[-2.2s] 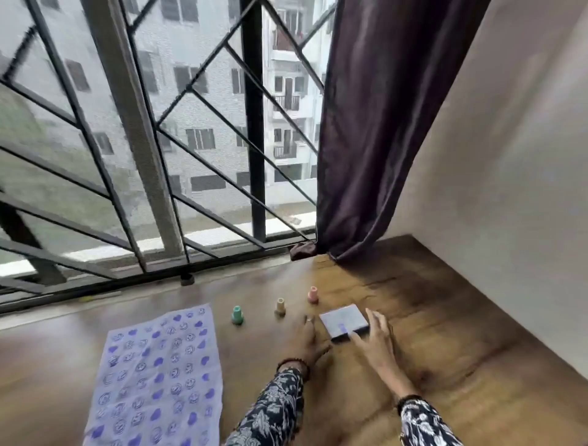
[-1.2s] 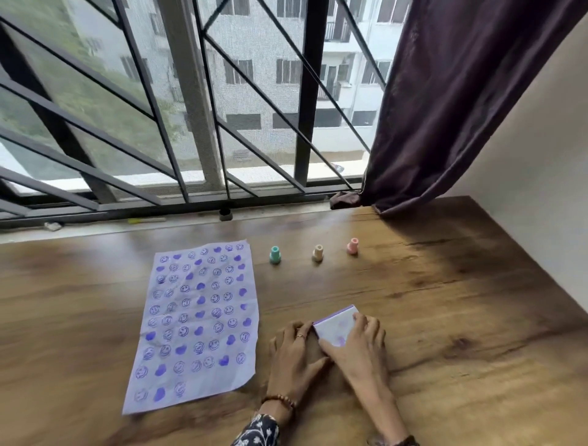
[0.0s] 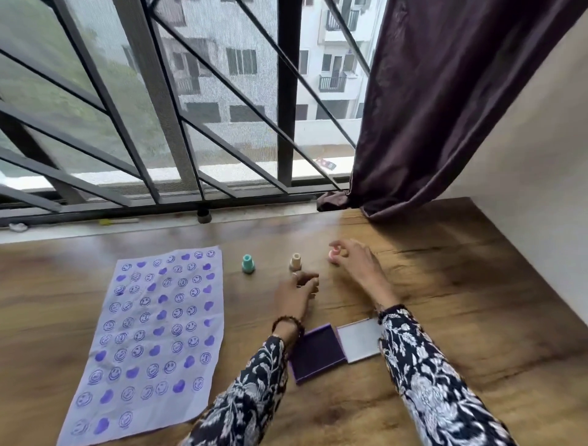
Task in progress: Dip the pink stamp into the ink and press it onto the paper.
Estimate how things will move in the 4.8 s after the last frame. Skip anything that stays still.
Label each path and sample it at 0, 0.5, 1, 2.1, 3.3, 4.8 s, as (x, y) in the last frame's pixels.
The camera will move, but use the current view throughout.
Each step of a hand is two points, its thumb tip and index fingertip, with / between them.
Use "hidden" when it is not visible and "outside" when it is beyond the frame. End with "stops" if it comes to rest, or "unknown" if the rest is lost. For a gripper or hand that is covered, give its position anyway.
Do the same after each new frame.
pink stamp: (334, 255) (322, 297) (315, 327) (304, 347) (141, 412) (315, 309)
stamp cap with yellow sticker: hidden (314, 298) (282, 310) (281, 310) (281, 310) (296, 298)
left hand: (315, 283)/(319, 279) (311, 298)/(316, 295) (284, 308)/(276, 290) (291, 379)/(282, 328) (130, 394)/(142, 359) (297, 301)/(296, 293)
right hand: (331, 258)/(329, 244) (321, 299)/(318, 291) (320, 328)/(313, 323) (301, 352)/(311, 350) (144, 404)/(148, 403) (312, 310)/(307, 309)

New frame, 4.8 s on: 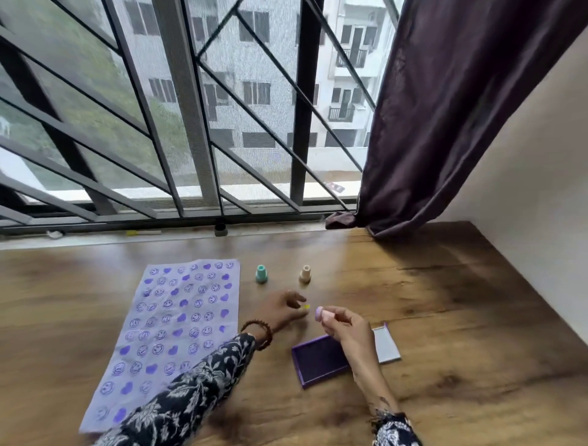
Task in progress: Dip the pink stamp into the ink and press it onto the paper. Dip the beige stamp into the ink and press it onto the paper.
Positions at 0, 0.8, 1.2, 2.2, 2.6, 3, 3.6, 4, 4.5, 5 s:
pink stamp: (323, 315) (318, 295) (341, 264) stops
beige stamp: (305, 273) (305, 273) (305, 273) (315, 319) (333, 337) (325, 326) (299, 353) (180, 413) (172, 410) (174, 405)
stamp cap with yellow sticker: (305, 306) (312, 296) hidden hidden hidden hidden hidden hidden hidden hidden
stamp cap with orange sticker: hidden hidden hidden (305, 321) (286, 324) (282, 328) stops
left hand: (307, 308)/(306, 302) (313, 301)/(320, 294) (307, 281)/(299, 266) (306, 334)/(307, 320) (289, 332)/(289, 318) (306, 383)/(304, 338) (228, 352)/(237, 337) (167, 395)/(191, 358) (174, 394)/(191, 359) (175, 394)/(192, 360)
right hand: (320, 316)/(316, 314) (317, 291)/(319, 291) (340, 261)/(338, 250) (320, 308)/(308, 317) (339, 330)/(332, 332) (326, 326)/(324, 328) (307, 353)/(301, 352) (181, 408)/(169, 417) (169, 399)/(180, 401) (173, 398)/(178, 398)

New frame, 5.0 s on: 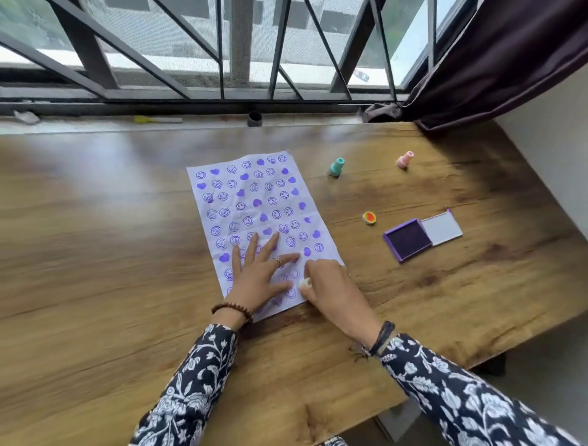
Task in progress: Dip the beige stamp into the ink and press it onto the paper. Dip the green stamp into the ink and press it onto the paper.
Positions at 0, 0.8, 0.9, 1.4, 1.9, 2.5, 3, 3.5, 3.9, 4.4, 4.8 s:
beige stamp: (306, 286) (413, 221) (412, 219) (401, 198) (391, 184) (378, 162) stops
green stamp: (337, 166) (337, 166) (337, 166) (337, 166) (337, 166) (336, 168) (387, 186) (393, 213) (418, 236) stops
stamp cap with orange sticker: (369, 218) (368, 220) (366, 214) (393, 197) (388, 185) hidden hidden hidden hidden hidden hidden
green stamp cap with yellow sticker: hidden hidden hidden hidden hidden hidden (373, 189) (353, 215) (346, 220) (338, 226) (338, 226)
left hand: (292, 279)/(298, 251) (374, 219)/(374, 207) (375, 215)/(374, 211) (391, 193)/(402, 193) (387, 185)/(394, 182) (344, 176)/(328, 161) (387, 194)/(388, 183) (357, 219)/(356, 204) (384, 245)/(375, 208) (405, 257)/(391, 223) (386, 236)/(386, 220)
right hand: (305, 280)/(309, 280) (421, 221)/(421, 224) (425, 218)/(421, 218) (412, 200)/(419, 192) (404, 184)/(401, 174) (387, 156)/(382, 139) (380, 189)/(377, 176) (400, 211)/(393, 211) (421, 235)/(417, 233) (423, 224)/(416, 220) (413, 232)/(418, 234)

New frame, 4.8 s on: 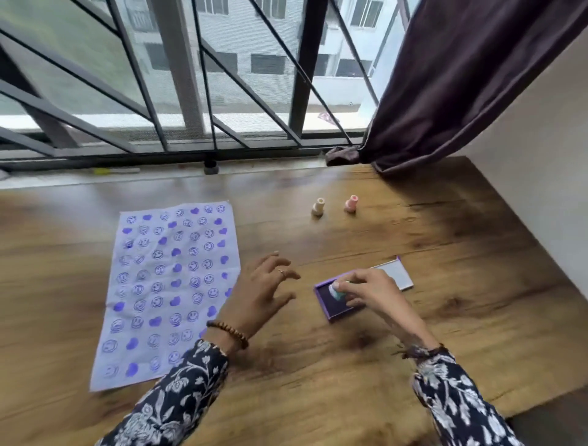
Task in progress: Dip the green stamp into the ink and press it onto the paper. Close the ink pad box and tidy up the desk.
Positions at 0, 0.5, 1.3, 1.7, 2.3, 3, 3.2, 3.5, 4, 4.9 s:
green stamp: (337, 291) (210, 338) (208, 350) (220, 336) (296, 275) (300, 248) (298, 239) (290, 234) (281, 216) (274, 213)
green stamp cap with yellow sticker: (261, 276) (261, 276) (261, 276) (261, 276) (259, 272) (289, 249) (287, 240) (281, 237) (277, 225) hidden
left hand: (296, 292)/(299, 273) (193, 337)/(214, 302) (197, 334)/(215, 303) (195, 336)/(214, 307) (262, 272)/(264, 266) (288, 253)/(295, 246) (288, 248)/(294, 238) (282, 242)/(288, 236) (278, 231)/(274, 219) (279, 240)/(274, 224)
right hand: (332, 286)/(335, 289) (204, 339)/(203, 334) (203, 347)/(207, 339) (211, 342)/(217, 332) (300, 275)/(295, 271) (305, 251)/(303, 237) (301, 241)/(300, 231) (294, 237)/(291, 226) (296, 213)/(286, 210) (312, 234)/(304, 219)

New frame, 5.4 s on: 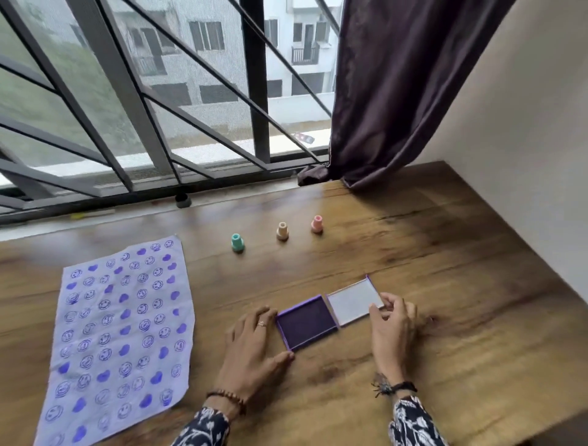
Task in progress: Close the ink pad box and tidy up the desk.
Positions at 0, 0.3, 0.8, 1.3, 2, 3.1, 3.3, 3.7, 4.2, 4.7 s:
purple ink pad base: (307, 323) (307, 324) (293, 327) (299, 325) (305, 319) (321, 315) (339, 281) (351, 258) (349, 262) (349, 262)
white ink pad lid: (355, 301) (354, 300) (311, 318) (307, 320) (311, 327) (319, 308) (338, 274) (349, 251) stops
left hand: (295, 351)/(277, 302) (293, 350)/(278, 305) (291, 350)/(277, 305) (291, 349)/(277, 306) (289, 349)/(277, 307) (301, 331)/(288, 292) (320, 293)/(309, 261) (331, 269)/(324, 246) (197, 333)/(205, 310) (121, 399)/(113, 366)
right hand: (373, 308)/(377, 299) (375, 300)/(377, 293) (296, 344)/(297, 343) (290, 337)/(316, 314) (294, 348)/(320, 320) (338, 321)/(343, 301) (356, 287)/(363, 270) (366, 263)/(376, 250) (217, 344)/(222, 322) (192, 380)/(200, 347)

